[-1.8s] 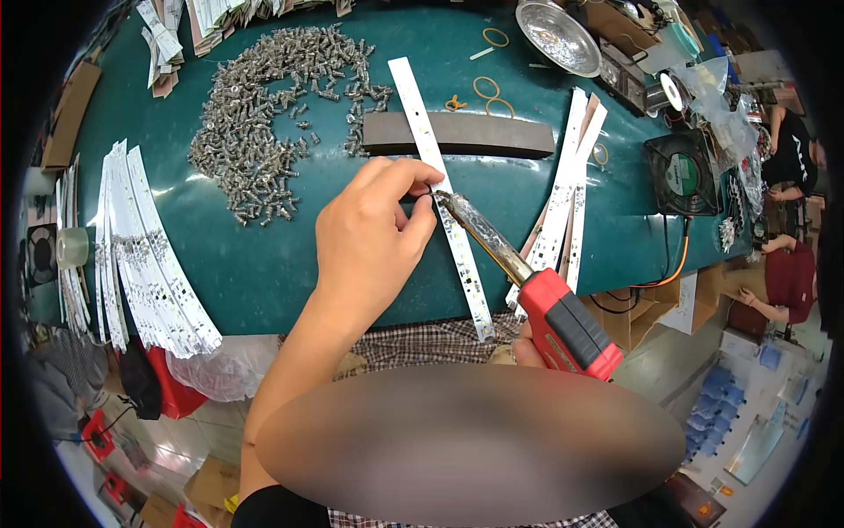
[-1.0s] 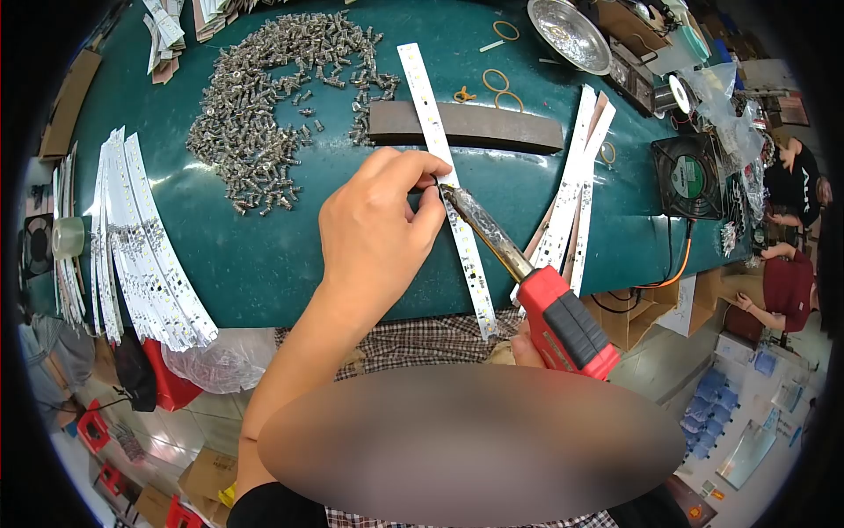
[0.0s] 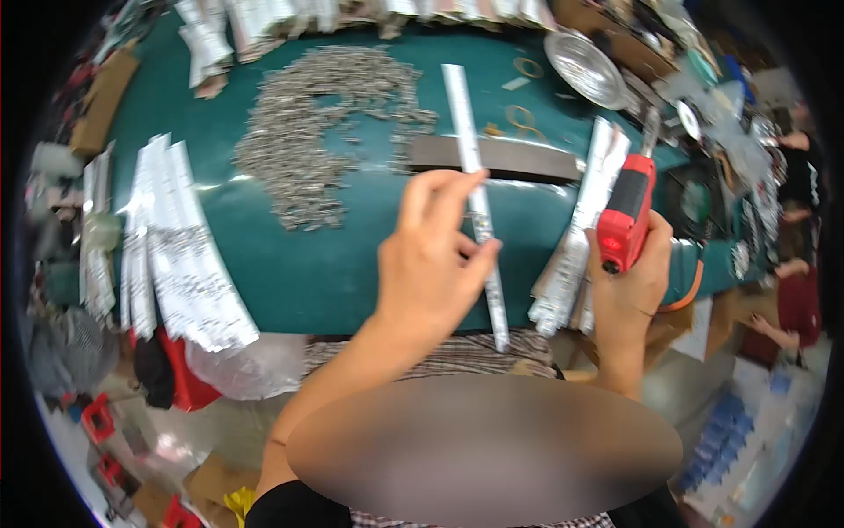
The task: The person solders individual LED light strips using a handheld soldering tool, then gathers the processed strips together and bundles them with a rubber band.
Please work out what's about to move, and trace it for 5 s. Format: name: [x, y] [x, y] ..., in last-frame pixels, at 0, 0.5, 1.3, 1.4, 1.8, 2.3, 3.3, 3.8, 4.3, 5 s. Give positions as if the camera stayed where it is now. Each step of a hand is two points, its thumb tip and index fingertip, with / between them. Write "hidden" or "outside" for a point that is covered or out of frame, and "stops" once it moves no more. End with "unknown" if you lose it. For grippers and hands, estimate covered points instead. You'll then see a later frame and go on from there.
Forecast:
red soldering gun: [629, 201] [620, 172] [721, 234] [722, 248] [695, 257] [671, 246] [634, 229] [631, 229] [630, 229] [612, 252]
white LED strip: [479, 205] [198, 242] [174, 241] hidden hidden hidden hidden hidden hidden hidden
white LED strip: hidden hidden [645, 253] [636, 262] [602, 279] [578, 269] [541, 255] [540, 257] [539, 257] [527, 257]
left hand: [483, 245]/[480, 178] [211, 252]/[185, 200] [199, 240]/[178, 214] [269, 228]/[257, 220] [360, 164]/[353, 159] [371, 151]/[360, 147] [515, 262]/[515, 249] [519, 275]/[506, 246] [520, 271]/[505, 246] [507, 280]/[509, 259]
right hand: [597, 232]/[640, 208] [587, 213]/[628, 188] [641, 264]/[685, 237] [626, 286]/[682, 247] [591, 314]/[649, 264] [573, 298]/[611, 257] [541, 286]/[584, 236] [540, 288]/[583, 236] [538, 292]/[581, 237] [516, 303]/[573, 255]

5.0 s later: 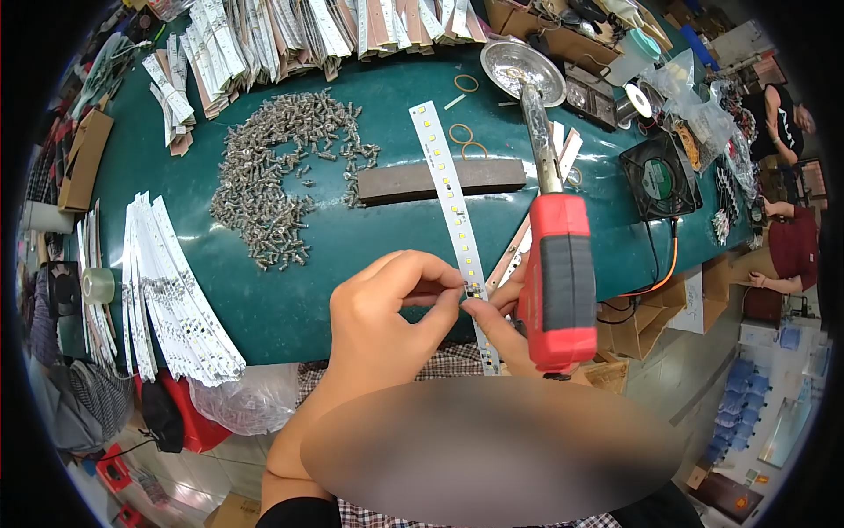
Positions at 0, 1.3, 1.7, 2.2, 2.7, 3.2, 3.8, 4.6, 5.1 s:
red soldering gun: [557, 248] [602, 263] [562, 325] [529, 331] [522, 327] [525, 327] [522, 327] [526, 328] [535, 328]
white LED strip: [470, 267] [432, 246] stops
left hand: [451, 291]/[448, 271] [417, 245]/[411, 226] [412, 250]/[410, 222] [411, 246]/[422, 228] stops
right hand: [470, 310]/[517, 258] [510, 317]/[533, 285] [518, 374]/[525, 353] [498, 378]/[504, 354] [493, 369]/[499, 349] [494, 375]/[501, 349] [493, 372]/[498, 346] [496, 374]/[502, 350] [503, 374]/[508, 354]

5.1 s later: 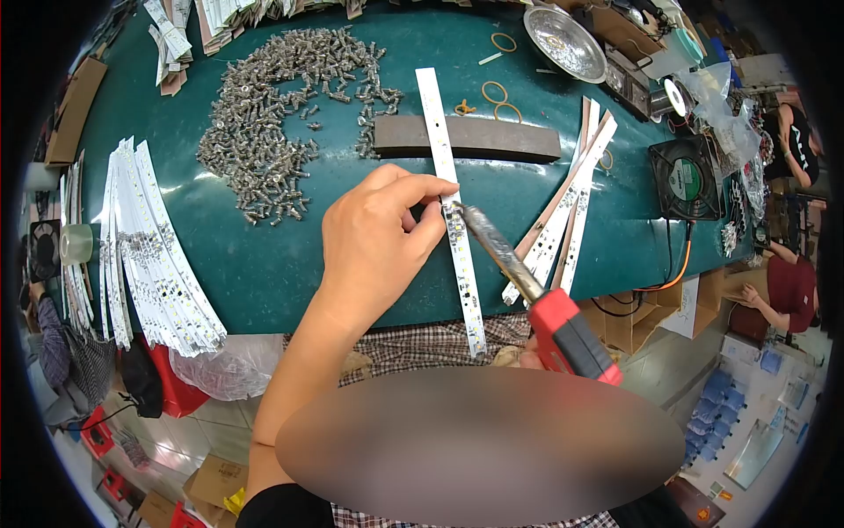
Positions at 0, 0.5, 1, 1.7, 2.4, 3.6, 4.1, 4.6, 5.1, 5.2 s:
red soldering gun: [557, 317] [630, 188] [600, 160] [684, 187] [703, 240] [646, 234] [639, 236] [626, 248] [575, 315] [564, 314]
white LED strip: [454, 212] [454, 211] [458, 203] [155, 242] hidden hidden hidden hidden hidden hidden
white LED strip: hidden hidden hidden [606, 199] [581, 228] [523, 240] [519, 240] [478, 216] [463, 208] [462, 206]
right hand: [517, 363]/[525, 342] [590, 221]/[634, 202] [566, 199]/[614, 174] [612, 205]/[651, 190] [590, 299]/[649, 240] [529, 281]/[575, 236] [521, 286]/[572, 235] [531, 288]/[591, 254] [528, 365]/[541, 339] [523, 362]/[536, 335]

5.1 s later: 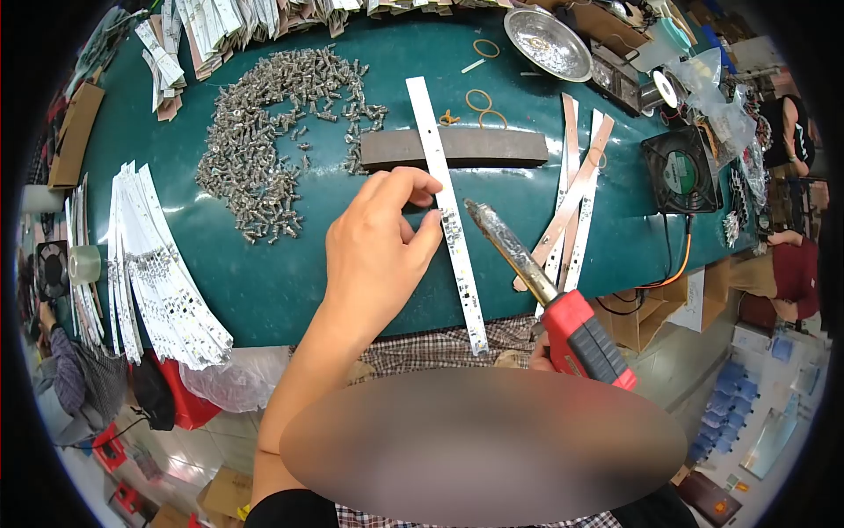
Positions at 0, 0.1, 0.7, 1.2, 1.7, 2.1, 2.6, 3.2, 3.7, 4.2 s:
red soldering gun: [568, 318] [557, 317] [541, 311] [551, 315] [662, 249] [590, 150] [659, 164] [722, 193] [731, 237] [702, 227]
white LED strip: [450, 218] [449, 216] [449, 218] [448, 217] [444, 186] [453, 213] [267, 214] [154, 266] hidden hidden
white LED strip: hidden hidden hidden hidden hidden hidden [598, 204] [650, 217] [633, 241] [601, 244]
left hand: [426, 217]/[424, 185] [428, 219]/[433, 192] [426, 216]/[436, 195] [427, 216]/[438, 195] [438, 221]/[443, 199] [462, 252]/[453, 187] [292, 259]/[255, 177] [175, 257]/[152, 238] [248, 190]/[237, 191] [250, 185]/[238, 186]
right hand: [523, 369]/[534, 343] [518, 366]/[529, 339] [506, 359]/[517, 334] [511, 362]/[520, 340] [608, 277]/[629, 256] [569, 195]/[612, 167] [617, 187]/[645, 169] [667, 205]/[699, 190] [654, 250]/[692, 227] [616, 268]/[664, 223]

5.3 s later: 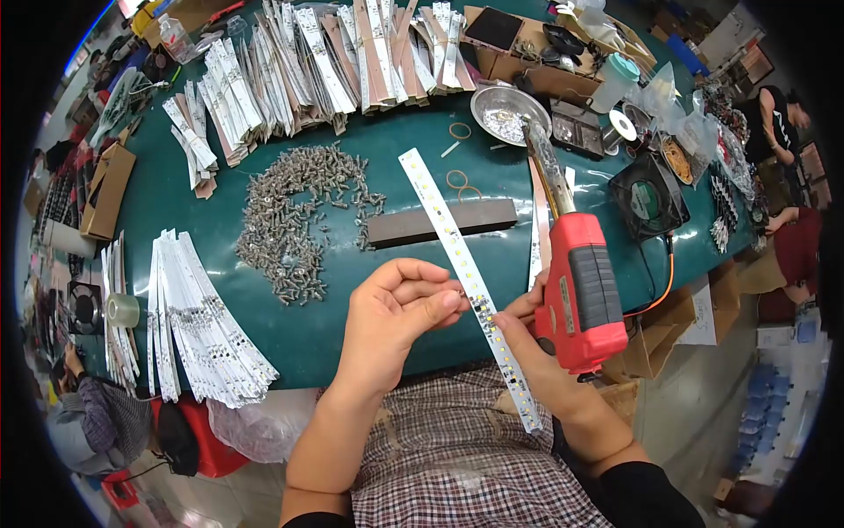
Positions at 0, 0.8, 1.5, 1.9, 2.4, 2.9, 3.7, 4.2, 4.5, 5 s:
red soldering gun: [576, 264] [578, 271] [572, 278] [555, 290] [556, 279] [534, 277] [563, 359] [537, 359] [533, 355] [532, 353]
white LED strip: [475, 290] [468, 285] [471, 289] [471, 288] [470, 285] [459, 278] [442, 279] stops
left hand: [452, 291]/[441, 274] [455, 305]/[452, 286] [454, 298]/[451, 282] [453, 297]/[453, 277] [453, 296]/[454, 277] [451, 288]/[447, 278] [428, 284]/[421, 262] [423, 284]/[428, 260] stops
right hand: [495, 322]/[532, 283] [495, 325]/[513, 294] [489, 326]/[521, 285] [485, 330]/[510, 296] [483, 326]/[509, 286] [480, 320]/[504, 283] [524, 402]/[531, 374] [507, 399]/[512, 377] [504, 394]/[508, 377] [501, 392]/[506, 376]

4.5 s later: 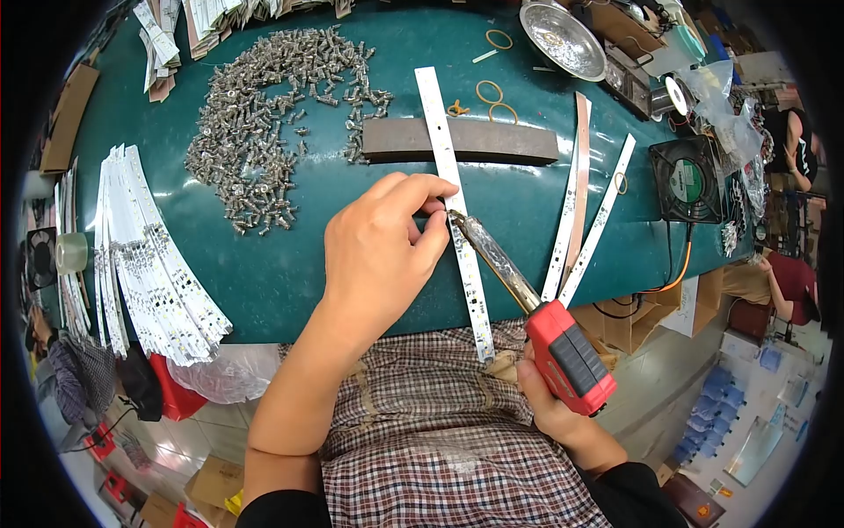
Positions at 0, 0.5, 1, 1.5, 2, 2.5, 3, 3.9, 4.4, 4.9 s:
red soldering gun: [554, 331] [552, 328] [558, 329] [550, 327] [556, 326] [560, 328] [678, 248] [682, 220] [510, 163] [510, 168]
white LED strip: [456, 215] [457, 215] [456, 214] [456, 214] [456, 215] [455, 216] [458, 213] [484, 206] [179, 235] [129, 254]
white LED strip: [601, 216] [601, 216] [601, 216] [601, 216] [601, 216] [601, 216] [601, 216] [625, 221] [502, 109] [489, 197]
left hand: [432, 220]/[445, 190] [434, 219]/[445, 190] [433, 220]/[447, 192] [432, 218]/[446, 190] [432, 219]/[445, 191] [431, 219]/[445, 191] [435, 217]/[450, 191] [490, 254]/[487, 185] [192, 252]/[159, 195] [146, 260]/[122, 223]
right hand: [511, 373]/[520, 353] [509, 370]/[518, 351] [510, 372]/[520, 350] [508, 369]/[516, 353] [511, 367]/[518, 352] [512, 370]/[521, 351] [628, 264]/[646, 252] [621, 236]/[663, 226] [520, 221]/[541, 174] [501, 226]/[533, 178]

